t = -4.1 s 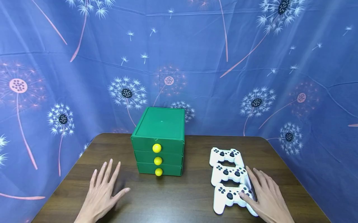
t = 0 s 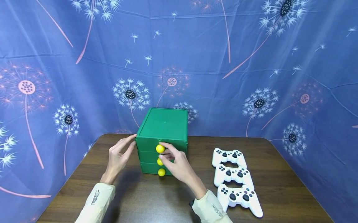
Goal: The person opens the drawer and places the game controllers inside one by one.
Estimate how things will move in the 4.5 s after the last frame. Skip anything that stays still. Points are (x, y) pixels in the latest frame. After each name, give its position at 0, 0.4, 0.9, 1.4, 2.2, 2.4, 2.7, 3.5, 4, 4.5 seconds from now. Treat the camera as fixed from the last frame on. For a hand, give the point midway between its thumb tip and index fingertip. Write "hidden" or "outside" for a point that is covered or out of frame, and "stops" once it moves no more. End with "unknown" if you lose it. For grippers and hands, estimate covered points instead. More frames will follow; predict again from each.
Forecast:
green drawer with yellow knob: (161, 146) (161, 146) (161, 147) (160, 148) (159, 153) (159, 155) (159, 157) (157, 163) (156, 167) (156, 170)
right hand: (161, 151) (158, 150) (158, 150) (158, 152) (156, 158) (156, 160) (156, 162) (154, 170) (155, 174) (154, 177)

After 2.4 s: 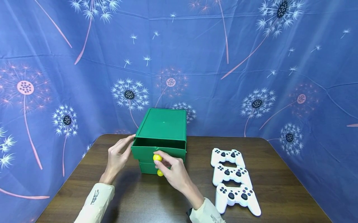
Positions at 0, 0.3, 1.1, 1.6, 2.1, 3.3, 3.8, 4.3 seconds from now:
green drawer with yellow knob: (158, 155) (158, 157) (157, 163) (156, 167) (155, 169) (155, 173) stops
right hand: (155, 160) (155, 162) (154, 169) (154, 174) (153, 177) (152, 181) stops

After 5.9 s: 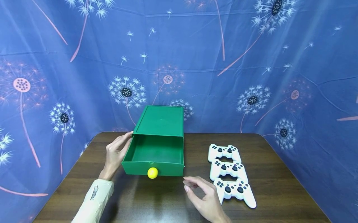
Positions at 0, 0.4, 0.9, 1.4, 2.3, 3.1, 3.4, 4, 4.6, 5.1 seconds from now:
right hand: (188, 186) (199, 179) (216, 171) (228, 167) (243, 160) (247, 157) (246, 156) (245, 155) (243, 155) (241, 154)

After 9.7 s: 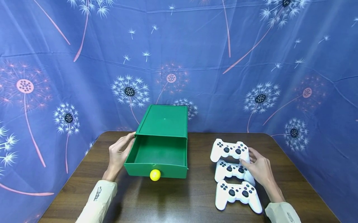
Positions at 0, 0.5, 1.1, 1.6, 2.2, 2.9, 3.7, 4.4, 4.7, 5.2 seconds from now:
white game controller: (231, 149) (229, 150) (223, 147) (218, 143) (200, 141) (185, 141) (173, 146) (170, 149) (168, 150) (164, 150)
right hand: (250, 155) (249, 155) (243, 152) (237, 149) (221, 147) (206, 146) (194, 149) (189, 150) (185, 150) (181, 152)

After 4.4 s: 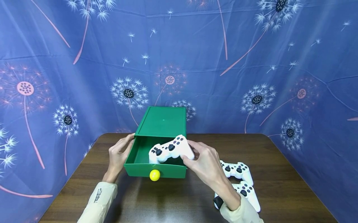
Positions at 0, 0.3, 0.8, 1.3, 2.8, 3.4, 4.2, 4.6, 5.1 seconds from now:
white game controller: (169, 149) (167, 150) (164, 150) (162, 151) (159, 151) stops
right hand: (188, 150) (184, 150) (181, 151) (179, 152) (154, 183) (153, 180) (153, 178) (154, 176) (154, 172)

